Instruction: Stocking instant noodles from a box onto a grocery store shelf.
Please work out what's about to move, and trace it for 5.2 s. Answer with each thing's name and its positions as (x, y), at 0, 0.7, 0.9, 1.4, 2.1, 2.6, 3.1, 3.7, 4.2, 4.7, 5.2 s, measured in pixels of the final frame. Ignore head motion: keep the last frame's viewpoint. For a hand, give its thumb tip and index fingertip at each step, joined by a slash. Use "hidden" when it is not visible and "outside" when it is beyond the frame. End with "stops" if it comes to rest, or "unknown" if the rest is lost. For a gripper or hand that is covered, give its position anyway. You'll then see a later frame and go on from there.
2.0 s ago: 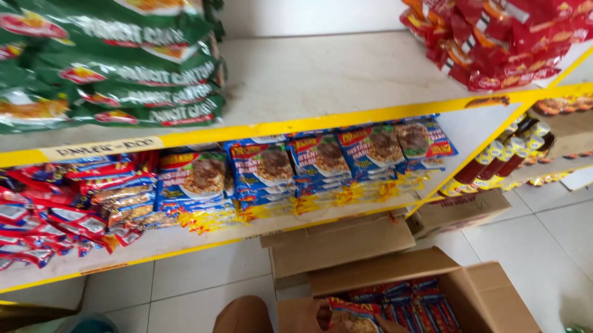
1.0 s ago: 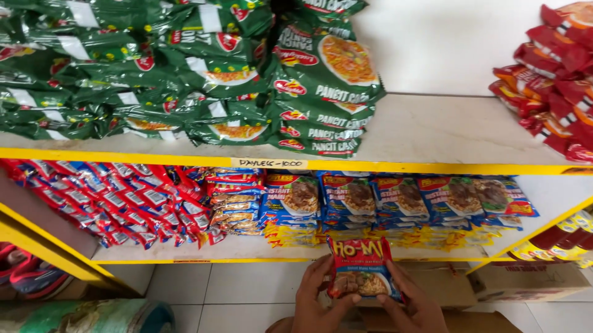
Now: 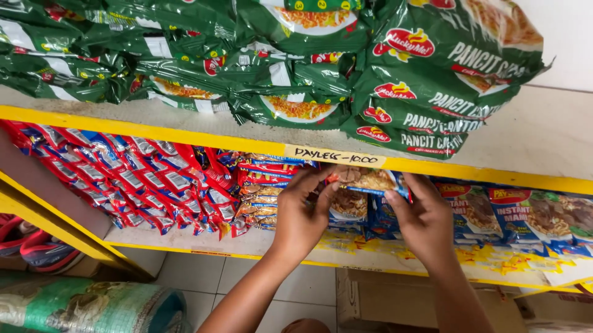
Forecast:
red and blue Ho-Mi noodle packet: hidden hidden hidden hidden outside outside outside outside (453, 280) (357, 201) (358, 201)
left hand: (335, 186)/(333, 169) (350, 180)/(345, 170) (352, 176)/(347, 175) (349, 209)/(340, 183) outside outside outside outside (420, 314)/(417, 256) (343, 231)/(326, 195) (347, 229)/(328, 197)
right hand: (390, 195)/(401, 169) (368, 163)/(372, 154) (367, 163)/(369, 156) (391, 179)/(402, 160) outside outside outside outside (460, 322)/(510, 283) (373, 236)/(406, 198) (370, 230)/(403, 195)

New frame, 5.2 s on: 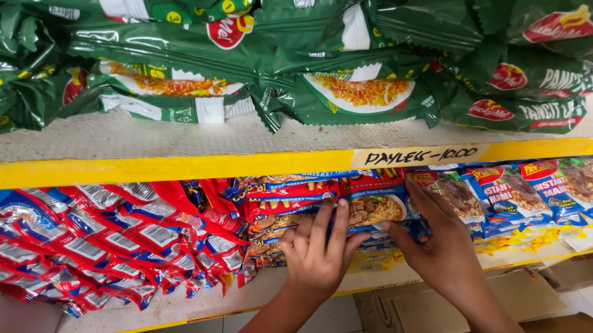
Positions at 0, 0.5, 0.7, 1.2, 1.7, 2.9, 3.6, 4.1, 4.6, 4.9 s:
red and blue Ho-Mi noodle packet: (372, 199) (366, 210) (366, 210) (366, 210) (366, 210) (366, 210) (366, 210) (366, 210) (366, 210) (364, 226)
red and blue Ho-Mi noodle packet: hidden hidden hidden hidden hidden outside (539, 318) (389, 196) hidden hidden
left hand: (366, 232)/(341, 203) (395, 281)/(364, 239) (447, 310)/(422, 255) outside outside outside outside/(473, 283) (364, 219)/(349, 191) (338, 220)/(332, 190) (329, 217)/(331, 209)
right hand: (389, 226)/(412, 181) (417, 240)/(442, 189) (473, 289)/(495, 242) outside outside outside outside/(592, 318) (418, 214)/(433, 172) (378, 161)/(384, 152) (372, 155)/(379, 149)

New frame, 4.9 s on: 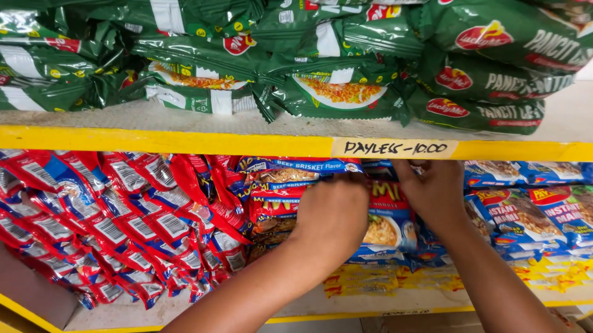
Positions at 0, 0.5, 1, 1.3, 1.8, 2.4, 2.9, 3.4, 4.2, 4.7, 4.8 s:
red and blue Ho-Mi noodle packet: (385, 215) (394, 231) (383, 215) (381, 210) (378, 196) (379, 220) stops
left hand: (352, 205)/(354, 199) (382, 196)/(360, 210) (359, 265)/(355, 208) (353, 253)/(351, 213) (353, 242)/(354, 205) outside outside outside outside outside outside/(504, 319)
right hand: (395, 155)/(401, 152) (403, 161)/(407, 152) (400, 260)/(417, 217) (406, 254)/(410, 220) (405, 235)/(407, 201) outside outside outside outside outside outside

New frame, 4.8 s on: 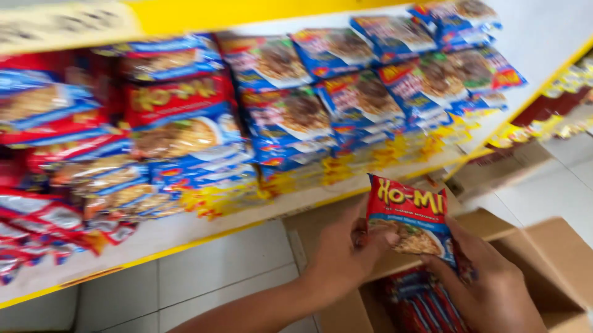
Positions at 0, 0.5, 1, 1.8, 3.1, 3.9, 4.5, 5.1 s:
red and blue Ho-Mi noodle packet: (409, 220) (244, 140) (199, 115) (187, 107) hidden hidden hidden (138, 121)
red and blue Ho-Mi noodle packet: hidden hidden hidden hidden hidden (405, 332) (439, 308) (399, 230)
left hand: (389, 236)/(370, 196) (230, 193)/(187, 142) (189, 162)/(140, 124) (194, 169)/(140, 130) (419, 326)/(417, 319) outside/(391, 305) (420, 309)/(407, 299) (370, 283)/(351, 211)
right hand: (429, 263)/(450, 220) (284, 177)/(293, 119) (222, 141)/(232, 92) (241, 150)/(256, 88) outside/(414, 324) (412, 326)/(405, 320) (461, 329)/(470, 297) (426, 274)/(441, 230)

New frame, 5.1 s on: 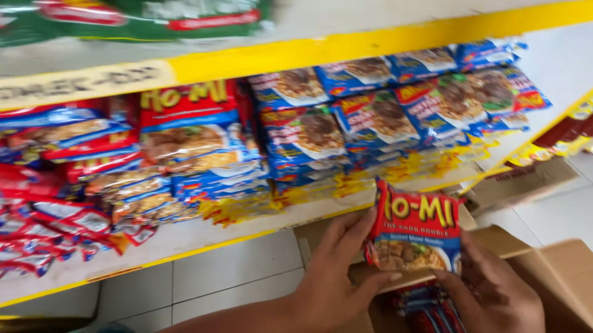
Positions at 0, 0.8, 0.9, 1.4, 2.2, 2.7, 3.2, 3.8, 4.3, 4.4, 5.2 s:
red and blue Ho-Mi noodle packet: (416, 231) (214, 77) hidden hidden hidden hidden hidden hidden hidden hidden hidden
red and blue Ho-Mi noodle packet: hidden hidden hidden hidden hidden hidden hidden outside outside outside (429, 291)
left hand: (387, 278)/(372, 211) (208, 121)/(143, 65) (216, 123)/(159, 69) (235, 114)/(205, 112) (264, 159)/(216, 106) (422, 278)/(413, 236) (437, 320)/(432, 316) outside outside outside (399, 294)/(397, 279)
right hand: (441, 275)/(457, 234) (267, 65)/(268, 60) (264, 57)/(265, 61) (282, 71)/(284, 54) (303, 89)/(309, 63) (457, 255)/(454, 232) (462, 327)/(458, 315) outside outside outside outside/(469, 272)

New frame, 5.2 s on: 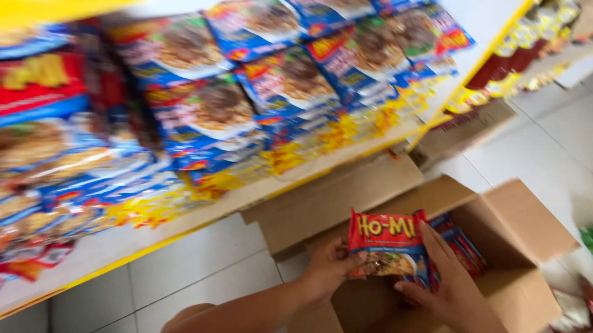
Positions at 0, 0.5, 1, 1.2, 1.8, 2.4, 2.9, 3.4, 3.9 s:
red and blue Ho-Mi noodle packet: (389, 246) (258, 186) outside outside outside outside outside hidden hidden
left hand: (363, 253)/(361, 239) (245, 242)/(192, 174) (58, 170)/outside (61, 157)/outside (88, 157)/outside (152, 187)/(32, 193) (321, 249)/(313, 217) (404, 287)/(405, 269) (395, 294)/(390, 274)
right hand: (401, 284)/(425, 222) (313, 219)/(324, 155) (115, 150)/(104, 76) (96, 138)/(88, 69) (92, 134)/(95, 52) (231, 159)/(244, 95) (352, 230)/(372, 189) (428, 275)/(438, 254) (392, 282)/(401, 280)

